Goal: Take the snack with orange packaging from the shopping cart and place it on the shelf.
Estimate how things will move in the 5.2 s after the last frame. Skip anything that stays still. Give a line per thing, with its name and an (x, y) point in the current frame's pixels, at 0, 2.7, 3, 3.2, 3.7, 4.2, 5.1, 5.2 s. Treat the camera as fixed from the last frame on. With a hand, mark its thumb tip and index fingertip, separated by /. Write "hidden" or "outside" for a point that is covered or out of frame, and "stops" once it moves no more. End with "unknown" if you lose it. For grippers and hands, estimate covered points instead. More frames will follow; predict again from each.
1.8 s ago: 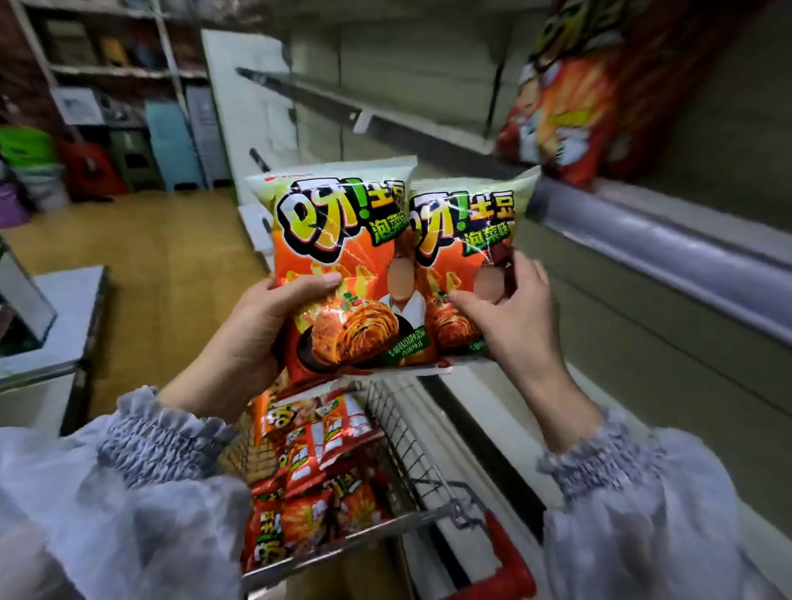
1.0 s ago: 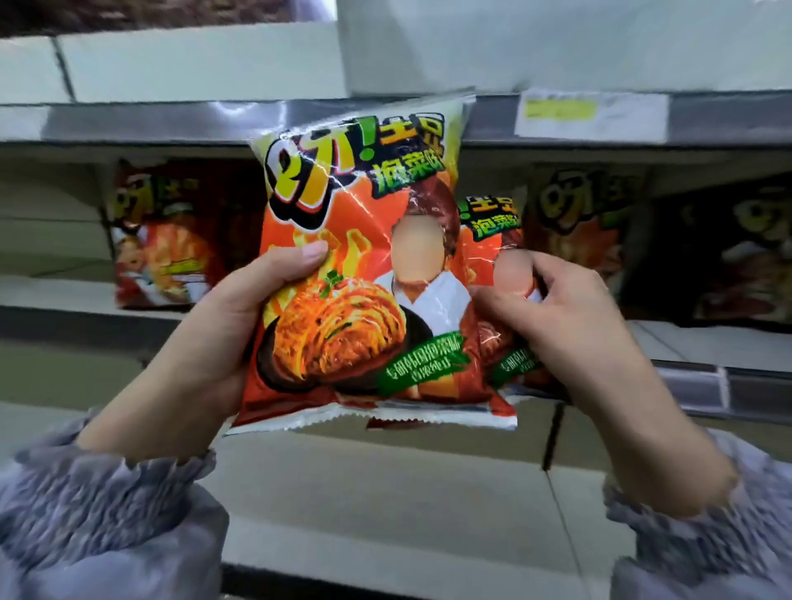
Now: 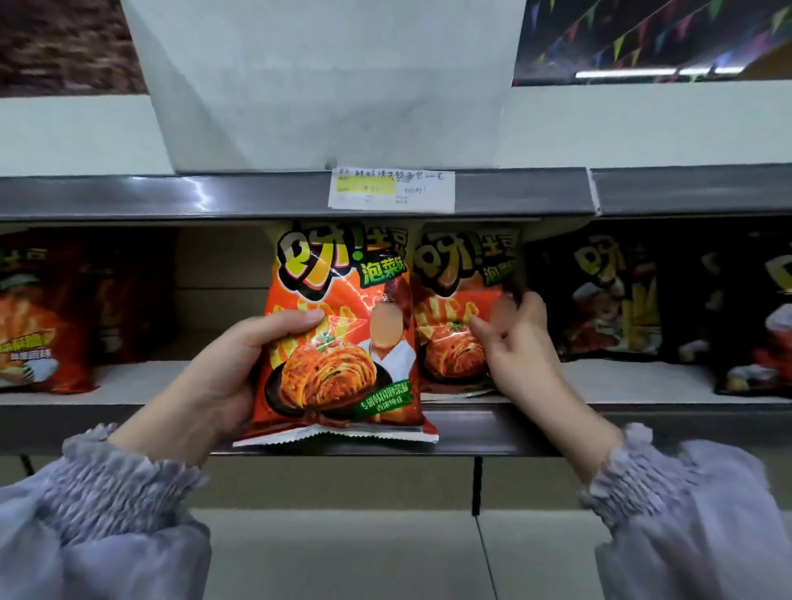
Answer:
orange kimchi snack bag: (340, 334) (356, 284) (356, 284) (352, 284) (364, 282) (357, 282) hidden hidden
orange kimchi snack bag: (465, 309) hidden (441, 302) (443, 304) (444, 304) (443, 305) hidden hidden
left hand: (345, 341)/(353, 331) (339, 290)/(344, 284) (352, 284)/(348, 278) (358, 272)/(318, 238) (397, 287)/(378, 243) (354, 266)/(343, 258) outside outside

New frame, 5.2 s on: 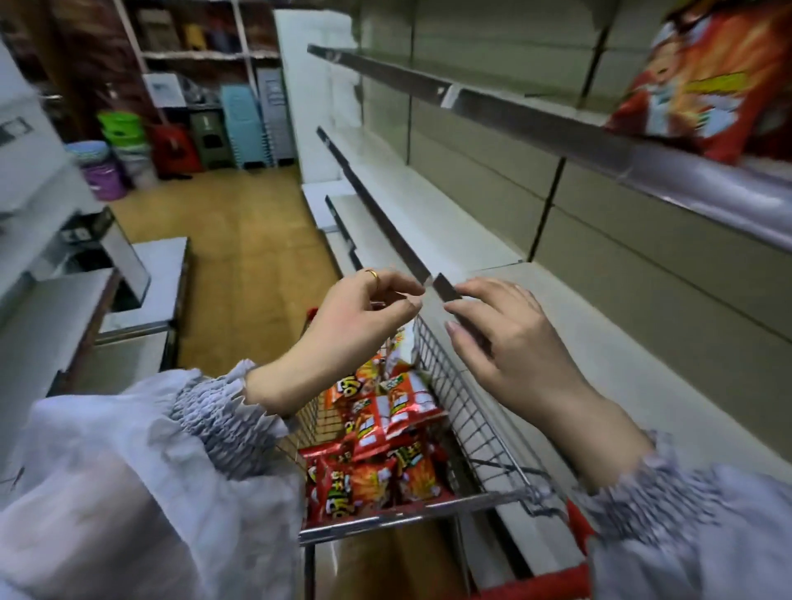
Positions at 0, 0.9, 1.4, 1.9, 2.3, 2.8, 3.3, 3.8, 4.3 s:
orange kimchi snack bag: (411, 400) (411, 400) (405, 400) (369, 357) (359, 358) (312, 338) (288, 357) (293, 366) (295, 346)
red tomato snack bag: (369, 423) (369, 423) (369, 423) (369, 423) (369, 423) (369, 423) (369, 423) (362, 411) (372, 343)
left hand: (422, 300)/(431, 296) (321, 359)/(325, 357) (335, 377)/(340, 374) (339, 354)/(322, 360) (327, 343)/(281, 345) (319, 335)/(309, 329) (308, 352)/(283, 346) (311, 356)/(282, 350) (310, 335)/(279, 324)
right hand: (456, 317)/(453, 305) (388, 412)/(386, 381) (417, 411)/(397, 389) (386, 351)/(382, 341) (379, 349)/(372, 343) (351, 387)/(348, 379) (393, 442)/(369, 406) (380, 419)/(375, 395) (390, 344)/(388, 351)

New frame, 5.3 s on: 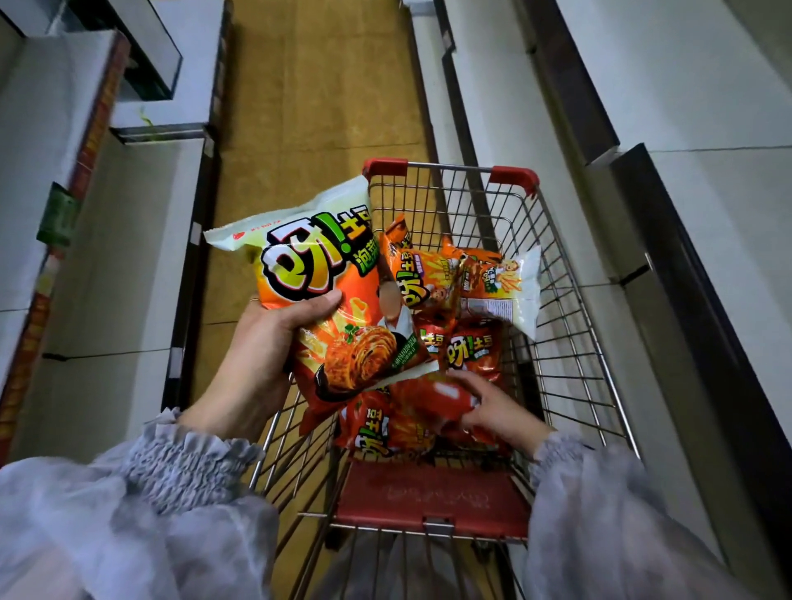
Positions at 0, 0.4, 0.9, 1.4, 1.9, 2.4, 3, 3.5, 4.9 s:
orange kimchi snack bag: (334, 303) (327, 301) (311, 305) (315, 296) (314, 251) (312, 273) hidden hidden hidden
orange kimchi snack bag: (497, 287) (497, 287) (497, 287) (504, 250) hidden hidden hidden hidden hidden
left hand: (343, 306)/(332, 272) (336, 306)/(319, 272) (331, 315)/(308, 278) (337, 307)/(283, 260) (356, 265)/(276, 224) (318, 294)/(319, 199) unknown
right hand: (459, 428)/(441, 382) (485, 349)/(482, 352) (525, 310)/(508, 318) (548, 241)/(532, 250) (424, 129)/(426, 201) (527, 64)/outside unknown

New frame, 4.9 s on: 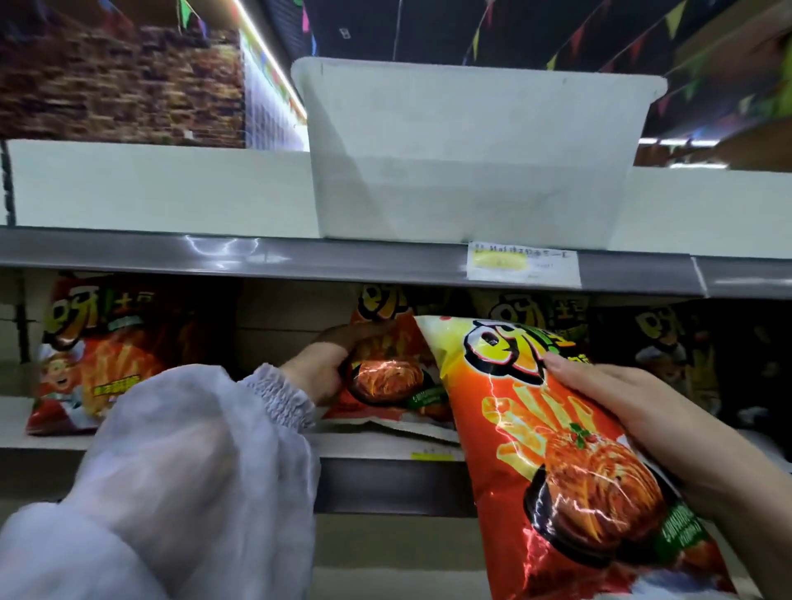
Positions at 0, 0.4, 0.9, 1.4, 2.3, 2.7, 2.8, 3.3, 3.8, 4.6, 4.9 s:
orange kimchi snack bag: (532, 315) (532, 315) (532, 315) (532, 315) (532, 315) (532, 315) (536, 365) (540, 361) (555, 366) (547, 362) (545, 362)
orange kimchi snack bag: (390, 359) (404, 345) (404, 351) hidden hidden hidden hidden hidden hidden hidden hidden
orange kimchi snack bag: (563, 464) (616, 460) (541, 453) (425, 394) (402, 359) (408, 362) (409, 361) (423, 364) (420, 361) (410, 353) (412, 354)
left hand: (396, 330)/(398, 337) (406, 328)/(411, 322) (404, 322)/(388, 329) (441, 382)/(414, 345) (407, 367)/(406, 350) (407, 367)/(409, 347) (409, 366)/(411, 347) (432, 374)/(431, 359) (418, 324)/(409, 334) (468, 386)/(441, 335) (473, 384)/(454, 330)
right hand: (546, 377)/(517, 406) (610, 394)/(579, 417) (536, 376)/(522, 387) (428, 326)/(449, 342) (430, 424)/(404, 363) (507, 389)/(537, 338) (508, 410)/(536, 348) (517, 405)/(539, 342) (517, 395)/(534, 328) (519, 403)/(528, 373) (517, 407)/(519, 365)

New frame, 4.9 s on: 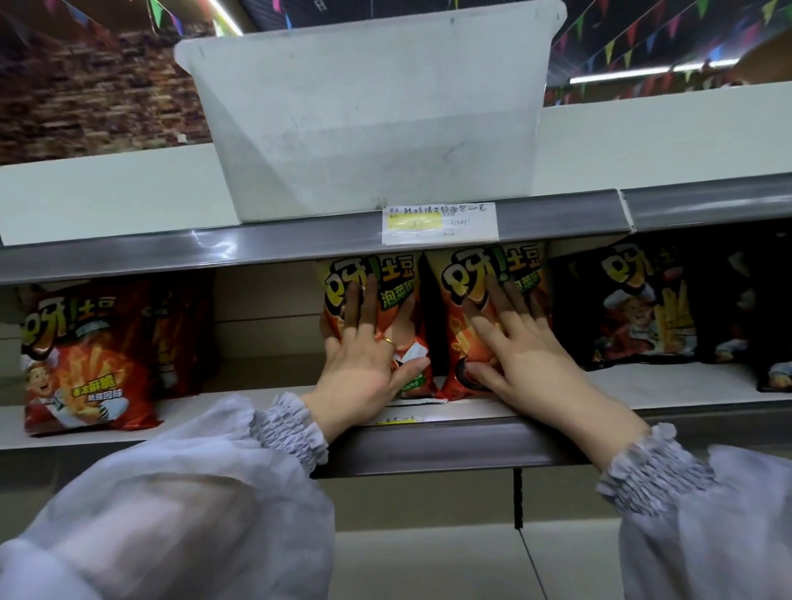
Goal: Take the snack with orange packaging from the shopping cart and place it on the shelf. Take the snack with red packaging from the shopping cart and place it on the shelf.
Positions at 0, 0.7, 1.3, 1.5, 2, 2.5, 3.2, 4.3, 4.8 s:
orange kimchi snack bag: (489, 322) (505, 325) (505, 325) (505, 325) hidden hidden hidden hidden hidden
orange kimchi snack bag: (374, 329) (372, 338) (379, 330) (386, 319) stops
left hand: (424, 352)/(405, 301) (320, 261)/(355, 287) (300, 287)/(307, 296) (284, 337)/(288, 339) outside outside unknown
right hand: (470, 370)/(476, 328) (393, 395)/(387, 351) (399, 388)/(398, 356) (356, 392)/(354, 384) (65, 550)/(62, 564) outside outside outside outside

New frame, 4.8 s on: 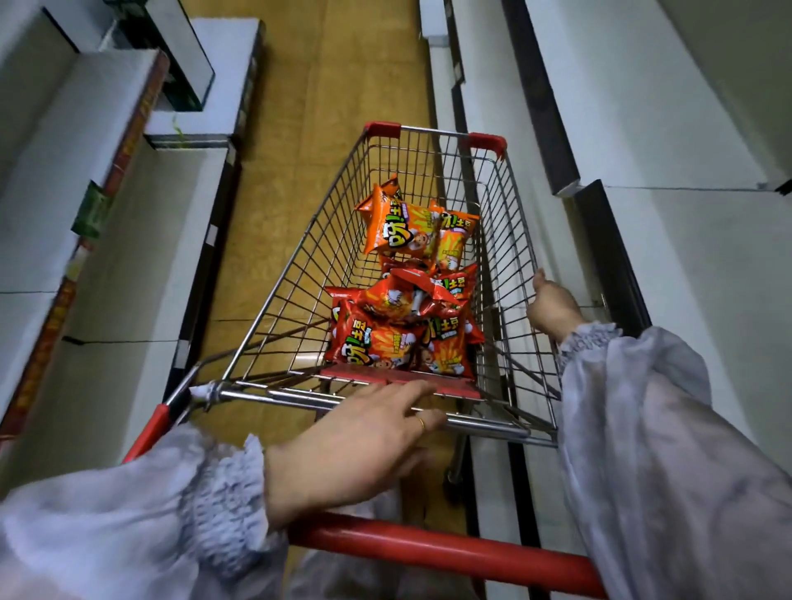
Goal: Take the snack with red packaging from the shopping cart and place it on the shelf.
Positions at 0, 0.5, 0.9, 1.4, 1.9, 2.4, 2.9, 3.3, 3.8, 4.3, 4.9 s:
red tomato snack bag: (402, 297) (402, 297) hidden hidden hidden (405, 186) (479, 121) hidden hidden hidden hidden
wire shopping cart with red trim: (406, 303) hidden hidden hidden (419, 258) (419, 258) (419, 258) (419, 258) (419, 258) hidden hidden

